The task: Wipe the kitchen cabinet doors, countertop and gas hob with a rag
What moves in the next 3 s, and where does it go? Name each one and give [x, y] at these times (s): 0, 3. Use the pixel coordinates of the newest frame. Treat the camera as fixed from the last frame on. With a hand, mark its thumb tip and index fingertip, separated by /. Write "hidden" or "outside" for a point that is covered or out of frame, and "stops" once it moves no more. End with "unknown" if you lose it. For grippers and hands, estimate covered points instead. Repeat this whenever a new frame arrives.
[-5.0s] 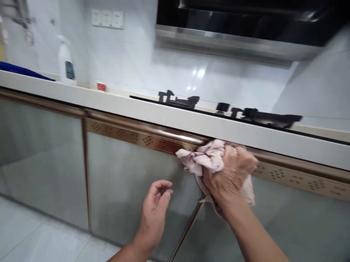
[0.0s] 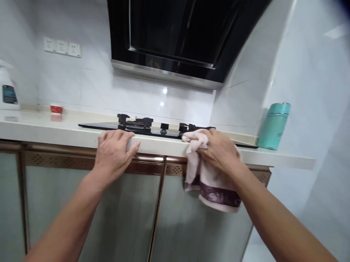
pale pink rag with purple band: [211, 173] [139, 162]
right hand: [195, 144]/[199, 140] [130, 130]/[134, 134]

